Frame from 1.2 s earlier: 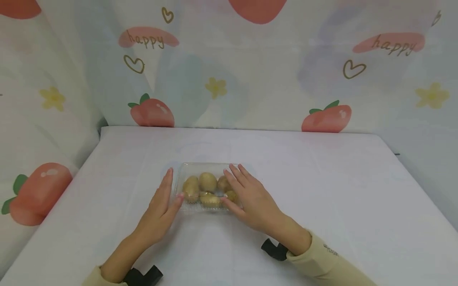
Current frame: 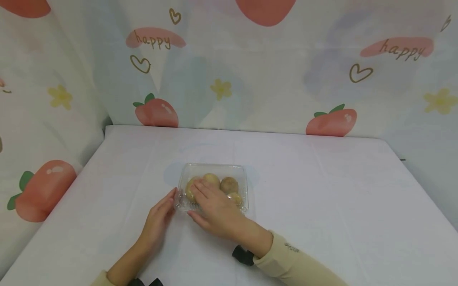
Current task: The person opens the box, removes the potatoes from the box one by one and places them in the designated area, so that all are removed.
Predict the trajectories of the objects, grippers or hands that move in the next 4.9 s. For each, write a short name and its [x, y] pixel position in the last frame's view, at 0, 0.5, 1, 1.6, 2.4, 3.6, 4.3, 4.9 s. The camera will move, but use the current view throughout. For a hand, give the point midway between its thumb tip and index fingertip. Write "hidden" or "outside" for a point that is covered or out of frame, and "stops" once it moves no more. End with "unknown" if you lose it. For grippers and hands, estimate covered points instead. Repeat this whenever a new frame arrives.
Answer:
left hand: [183, 192] [185, 197] [187, 199] [185, 200] [187, 206] stops
right hand: [199, 199] [192, 199] [190, 199] [188, 200] [192, 199] [185, 212] [188, 208] [187, 200]

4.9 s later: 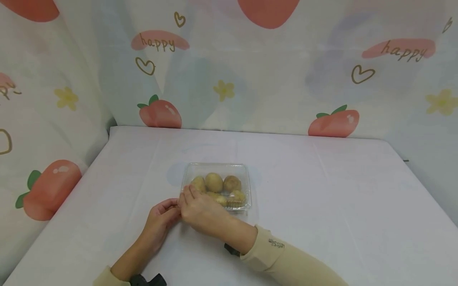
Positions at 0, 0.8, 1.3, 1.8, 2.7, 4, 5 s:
left hand: [192, 205] [191, 206] [199, 209] [214, 209] [241, 209] stops
right hand: [191, 199] [214, 198] [237, 197] [242, 199] [244, 197] [247, 197] [250, 164]

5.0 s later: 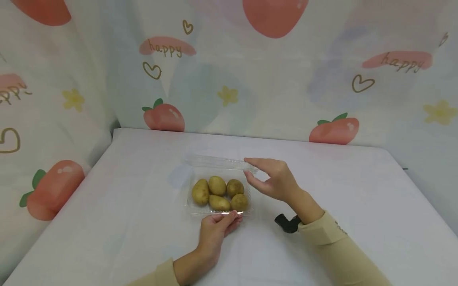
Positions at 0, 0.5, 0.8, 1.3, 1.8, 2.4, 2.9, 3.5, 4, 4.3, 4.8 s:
clear plastic clamshell box: [219, 186] [220, 180] stops
left hand: [246, 212] [245, 211] [245, 211] [233, 211] [200, 204] [195, 203] stops
right hand: [254, 167] [254, 150] [254, 151] [256, 152] [255, 151] [255, 156] [254, 158] [253, 164] [254, 164] [258, 164] [254, 172]

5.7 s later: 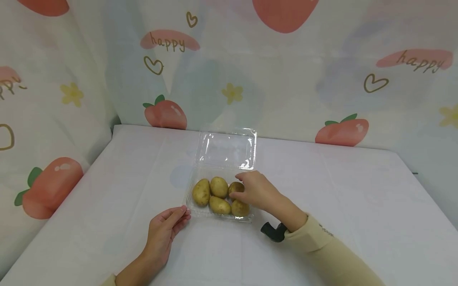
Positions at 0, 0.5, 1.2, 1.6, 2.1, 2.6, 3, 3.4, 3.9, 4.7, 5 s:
round brownish potato: [237, 190] [235, 190] [233, 191] [233, 189] [233, 184] [236, 182] [242, 178] [248, 176] [256, 174] [265, 175] [266, 176]
right hand: [241, 188] [243, 195] [242, 196] [242, 195] [238, 189] [239, 186] [245, 178] [251, 175] [259, 173] [269, 175] [270, 176]

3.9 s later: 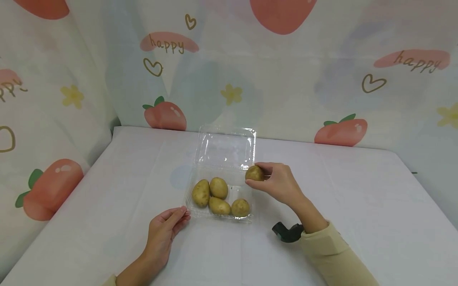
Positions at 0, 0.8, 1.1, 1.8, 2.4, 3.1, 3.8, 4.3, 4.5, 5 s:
round brownish potato: [255, 175] [264, 175] [266, 176] [267, 180] [268, 183] [267, 183] [269, 183] [266, 182] stops
right hand: [258, 174] [268, 175] [269, 176] [271, 178] [271, 181] [272, 181] [275, 183] [272, 181] stops

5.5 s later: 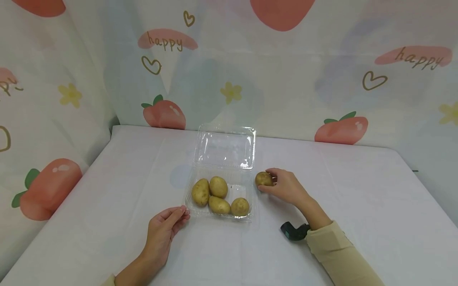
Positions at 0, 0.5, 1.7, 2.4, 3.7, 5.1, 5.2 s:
round yellow potato: [240, 207] [240, 207] [240, 207] [240, 207] [239, 207] [239, 197] [241, 195]
right hand: [271, 180] [271, 179] [266, 179] [244, 197] [244, 208] [244, 201] [245, 199]

